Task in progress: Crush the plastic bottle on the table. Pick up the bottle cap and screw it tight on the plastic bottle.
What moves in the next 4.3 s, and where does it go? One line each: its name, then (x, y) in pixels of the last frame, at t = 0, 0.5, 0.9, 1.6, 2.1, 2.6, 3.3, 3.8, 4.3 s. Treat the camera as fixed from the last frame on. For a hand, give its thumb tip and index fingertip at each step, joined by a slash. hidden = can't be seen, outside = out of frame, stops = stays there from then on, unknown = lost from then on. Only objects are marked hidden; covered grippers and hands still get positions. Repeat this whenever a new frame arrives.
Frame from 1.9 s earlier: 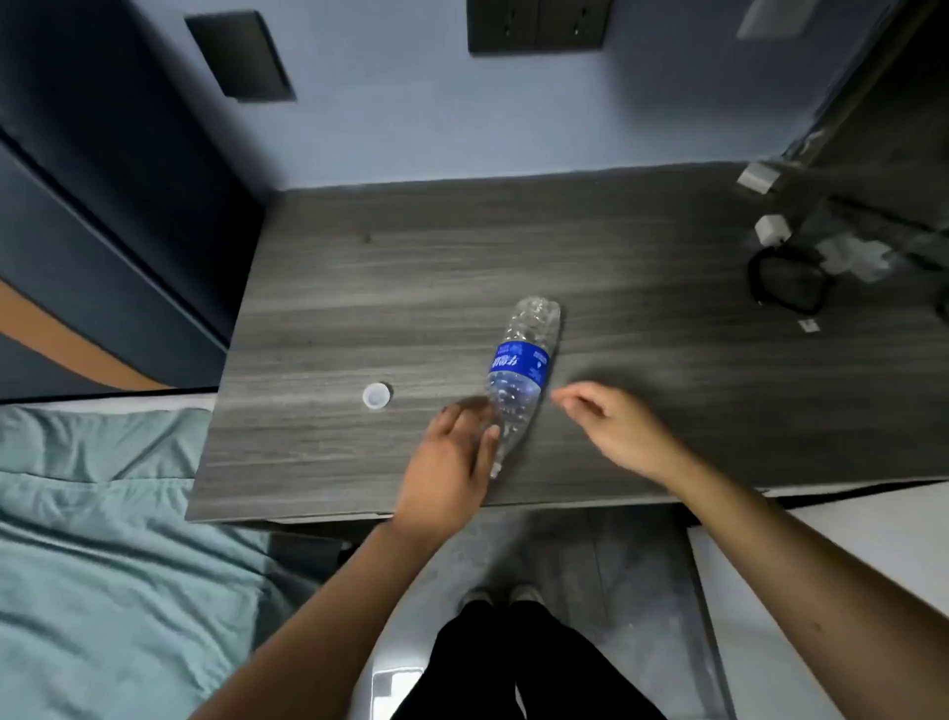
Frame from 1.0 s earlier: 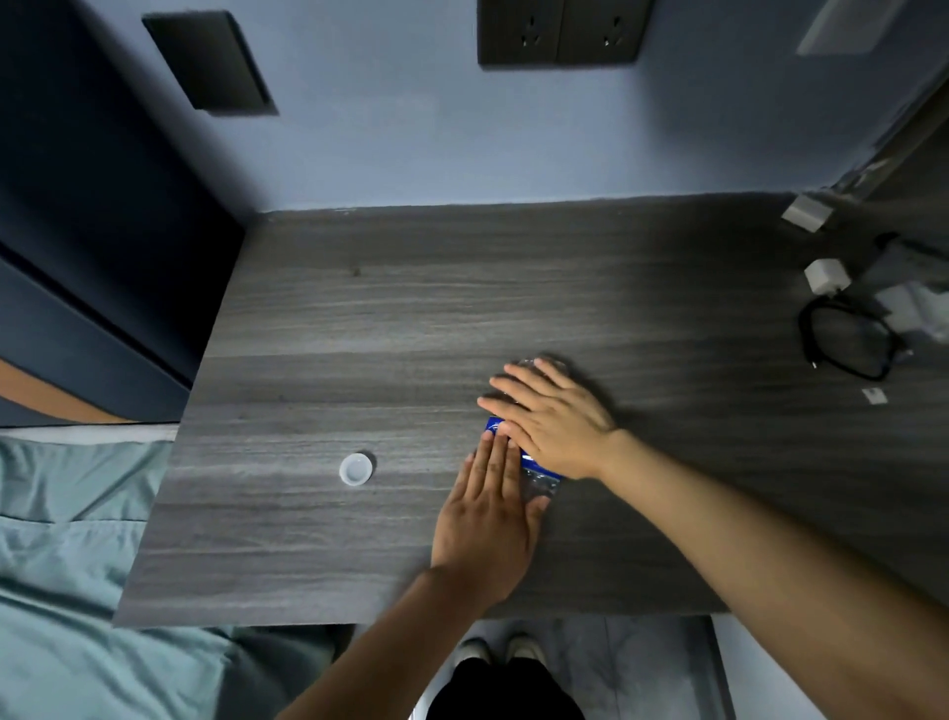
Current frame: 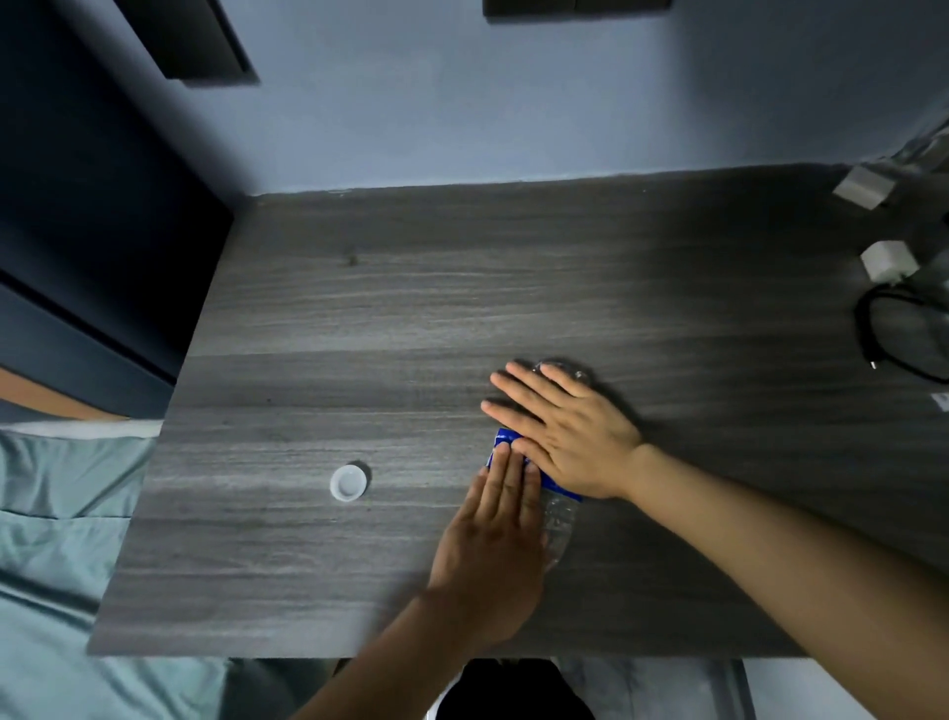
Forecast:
clear plastic bottle with blue label: (540, 472) (540, 474) (545, 476) (587, 524) (596, 531) (591, 535) (617, 527) (622, 566) (635, 591)
white bottle cap: (348, 482) (348, 482) (348, 482) (348, 482) (372, 496) (398, 512) (434, 545) (446, 511) (454, 532)
left hand: (550, 531)/(526, 485) (546, 529)/(530, 456) (543, 532)/(517, 456) (496, 534)/(509, 527) (406, 470)/(406, 457) (415, 517)/(418, 487) (443, 515)/(462, 517) (457, 543)/(458, 460) (453, 561)/(465, 493)
right hand: (512, 438)/(483, 393) (516, 439)/(502, 405) (519, 444)/(534, 423) (529, 569)/(537, 502) (516, 538)/(528, 512) (508, 523)/(538, 499) (512, 523)/(546, 498) (523, 533)/(554, 514) (531, 562)/(558, 538)

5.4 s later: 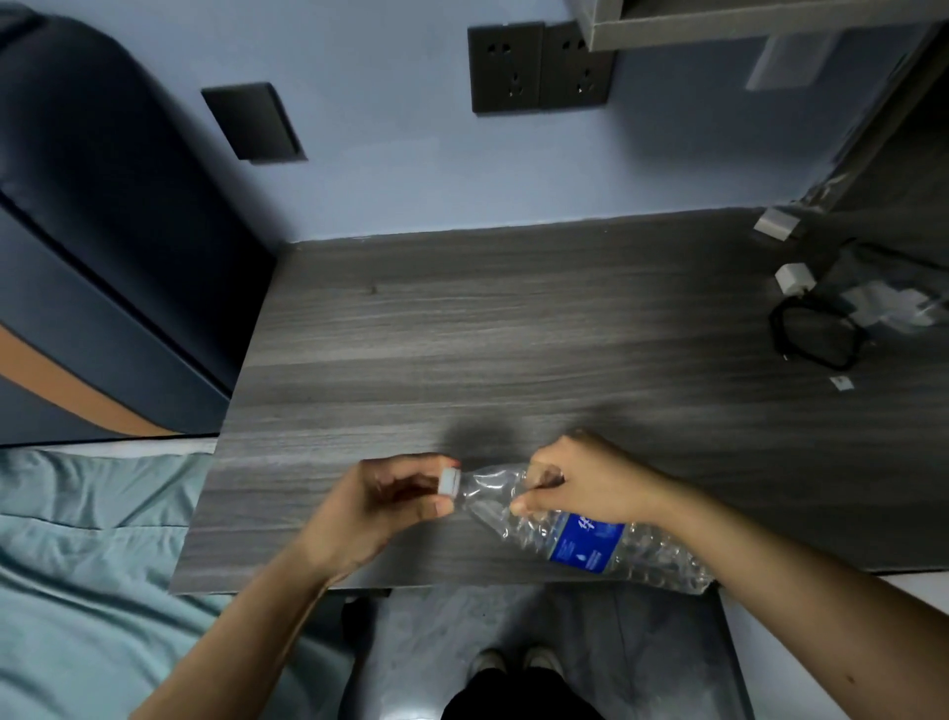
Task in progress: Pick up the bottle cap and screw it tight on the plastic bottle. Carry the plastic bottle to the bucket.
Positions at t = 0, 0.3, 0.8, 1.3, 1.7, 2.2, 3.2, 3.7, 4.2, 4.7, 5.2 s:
clear plastic bottle with blue label: (583, 534) (573, 532) (574, 538) (581, 558) (620, 647) outside hidden hidden hidden hidden hidden
white bottle cap: (449, 482) (441, 478) (440, 480) (450, 500) (497, 540) outside hidden hidden hidden hidden hidden
left hand: (447, 504)/(463, 463) (439, 490)/(450, 465) (437, 491)/(453, 482) (447, 503)/(463, 489) (479, 561)/(493, 544) (475, 712)/outside outside unknown
right hand: (507, 510)/(535, 511) (496, 504)/(515, 499) (497, 508)/(512, 505) (575, 591)/(578, 564) (602, 659)/(612, 654) outside unknown

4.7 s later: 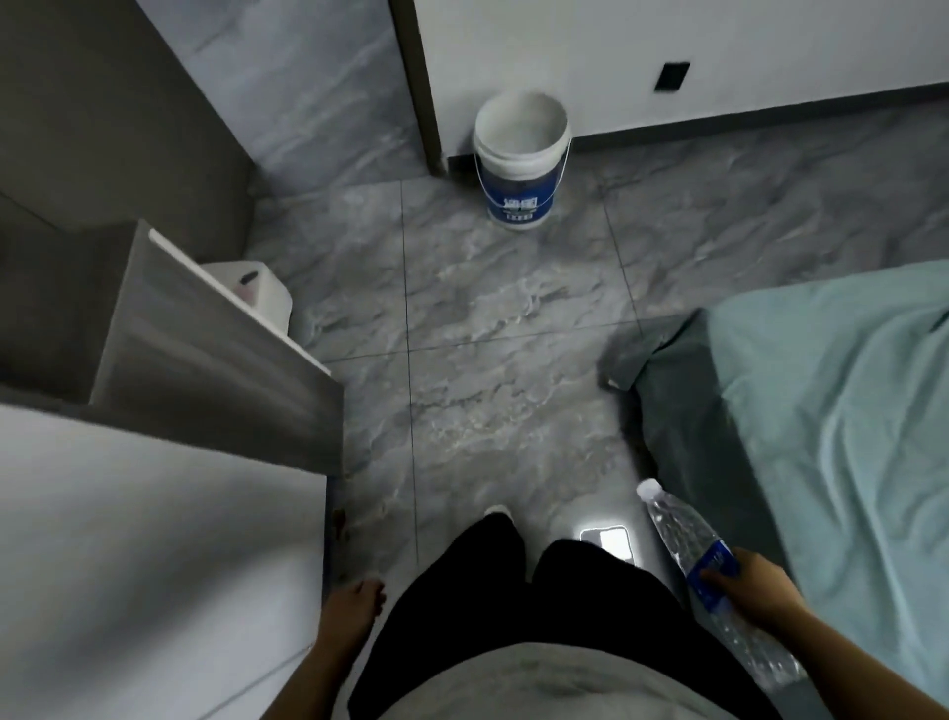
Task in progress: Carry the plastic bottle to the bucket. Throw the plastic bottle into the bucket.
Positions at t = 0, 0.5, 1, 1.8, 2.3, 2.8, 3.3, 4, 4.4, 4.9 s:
clear plastic bottle with blue label: (713, 574) (736, 382) (693, 195) (657, 79) (571, 50) (538, 106) (521, 163) (513, 207) (512, 208) (512, 183)
white bottle cap: (649, 490) (687, 329) (648, 166) (619, 69) (539, 39) (513, 92) (503, 146) hidden hidden hidden
left hand: (373, 579)/(388, 610) (447, 331)/(459, 345) (450, 262)/(462, 269) (475, 109)/(483, 113) (468, 77)/(477, 80) (478, 102)/(487, 102) (478, 122)/(476, 116) stops
right hand: (703, 582)/(719, 592) (730, 394)/(742, 398) (688, 210)/(698, 196) (652, 89)/(662, 81) (562, 49)/(571, 59) (535, 101)/(538, 108) (519, 158)/(521, 163) (511, 201)/(517, 205) (513, 204)/(520, 205) (517, 178)/(519, 185)

